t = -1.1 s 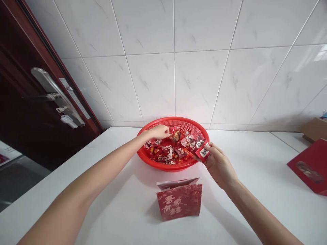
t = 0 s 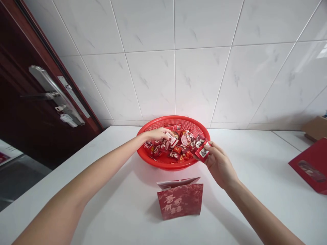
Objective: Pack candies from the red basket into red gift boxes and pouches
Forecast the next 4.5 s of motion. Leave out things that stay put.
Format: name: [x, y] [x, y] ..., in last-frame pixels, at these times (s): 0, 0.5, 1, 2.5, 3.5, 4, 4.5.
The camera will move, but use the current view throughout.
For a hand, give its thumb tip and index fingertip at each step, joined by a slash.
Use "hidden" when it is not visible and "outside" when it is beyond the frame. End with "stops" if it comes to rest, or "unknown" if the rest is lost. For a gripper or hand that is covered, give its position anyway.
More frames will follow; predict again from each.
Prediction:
bunch of red wrapped candies: [203, 151] [202, 152] [202, 152] [207, 146] stops
round pink and white candy packet: [186, 140] [186, 140] [186, 140] [186, 140] [184, 142] [180, 150] [175, 158]
left hand: [169, 140]/[174, 138] [170, 144]/[173, 137] [164, 145]/[172, 135] [167, 137]/[169, 137] [186, 138]/[185, 136] [184, 131]/[186, 131] [186, 117]/[186, 114]
right hand: [203, 143]/[201, 144] [203, 143]/[201, 144] [203, 144]/[200, 145] [209, 141]/[209, 143] [211, 139]/[213, 144] [211, 139]/[212, 144] [209, 139]/[206, 139]

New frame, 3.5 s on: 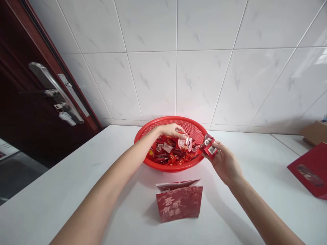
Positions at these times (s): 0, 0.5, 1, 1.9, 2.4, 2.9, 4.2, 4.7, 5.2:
bunch of red wrapped candies: [209, 146] [208, 147] [208, 146] [207, 145] [200, 147] [196, 137] [193, 132] [199, 127] [203, 125]
round pink and white candy packet: [184, 143] [179, 151] [174, 159] stops
left hand: [186, 139]/[185, 137] [184, 132]/[186, 132] [187, 119]/[187, 116] [196, 138]/[192, 131] [197, 138]/[198, 139] [178, 128]/[179, 127] [186, 128]/[189, 123] [186, 149]/[187, 150] [188, 130]/[189, 131]
right hand: [211, 141]/[213, 146] [211, 141]/[212, 146] [209, 141]/[206, 141] [212, 139]/[205, 137] [204, 143]/[197, 137] [195, 129]/[196, 131] [186, 132]/[184, 127] [201, 124]/[198, 126] [205, 122]/[202, 124]

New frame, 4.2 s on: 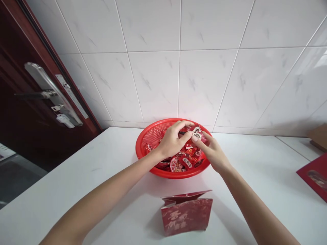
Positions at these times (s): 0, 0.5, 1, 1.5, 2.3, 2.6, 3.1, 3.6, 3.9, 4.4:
red patterned gift pouch: [186, 214] [186, 214] [186, 214] [186, 214] [186, 214] [186, 225] [190, 231] [191, 238] [191, 235] [191, 233]
bunch of red wrapped candies: [198, 136] [204, 131] [209, 129] [197, 141] [214, 176] [206, 185] [190, 201] [189, 212] [186, 217] [184, 223]
left hand: [191, 132]/[194, 127] [190, 153]/[191, 154] [192, 134]/[193, 135] [185, 142]/[178, 135] [180, 191]/[188, 198] [186, 204]/[184, 207] [185, 239]/[190, 182] [183, 244]/[195, 192] outside/[194, 193] [184, 244]/[194, 195]
right hand: [192, 137]/[189, 131] [207, 127]/[203, 130] [212, 126]/[208, 128] [201, 140]/[192, 132] [223, 197]/[211, 175] [214, 201]/[198, 173] [194, 216]/[187, 200] [195, 220]/[182, 220] [195, 208]/[179, 209] [197, 220]/[187, 226]

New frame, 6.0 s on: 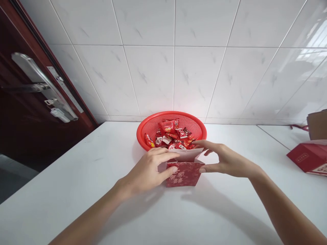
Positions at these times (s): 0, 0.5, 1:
red patterned gift pouch: [184, 170] [182, 175] [182, 178]
left hand: [176, 166]/[182, 155] [173, 156]/[177, 143] [174, 161]/[176, 160]
right hand: [197, 169]/[189, 146] [196, 155]/[192, 144] [195, 161]/[191, 157]

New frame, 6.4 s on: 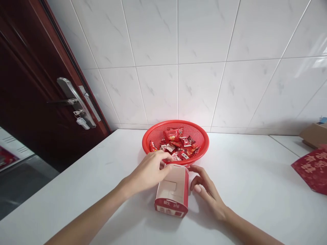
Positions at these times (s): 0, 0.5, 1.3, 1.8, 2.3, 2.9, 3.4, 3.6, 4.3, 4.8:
round pink and white candy packet: [176, 157] [176, 157] [176, 157] [176, 157] [176, 157] [178, 147] [179, 140] [178, 141] [175, 144] hidden
left hand: [172, 165]/[175, 164] [166, 185]/[170, 184] [156, 189]/[165, 170] [159, 183]/[164, 167] [173, 160]/[182, 154] [180, 151]/[187, 144] [178, 145]/[185, 135] [182, 142]/[182, 140] [176, 140]/[183, 137] [176, 141]/[181, 141]
right hand: [195, 184]/[189, 169] [178, 195]/[184, 177] [202, 186]/[203, 179] [208, 169]/[200, 171] [193, 176]/[197, 188] [193, 178]/[197, 189] stops

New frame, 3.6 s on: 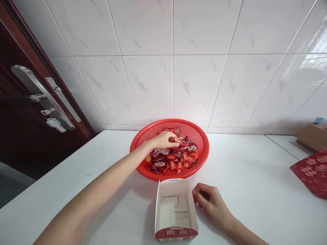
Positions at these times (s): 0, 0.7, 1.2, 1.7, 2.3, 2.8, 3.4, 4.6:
left hand: [179, 147]/[178, 143] [171, 143]/[179, 140] [172, 145]/[176, 144] [178, 153]/[179, 152] [175, 134]/[172, 139] [177, 138]/[172, 143] [172, 159]/[180, 155] [162, 136]/[164, 136]

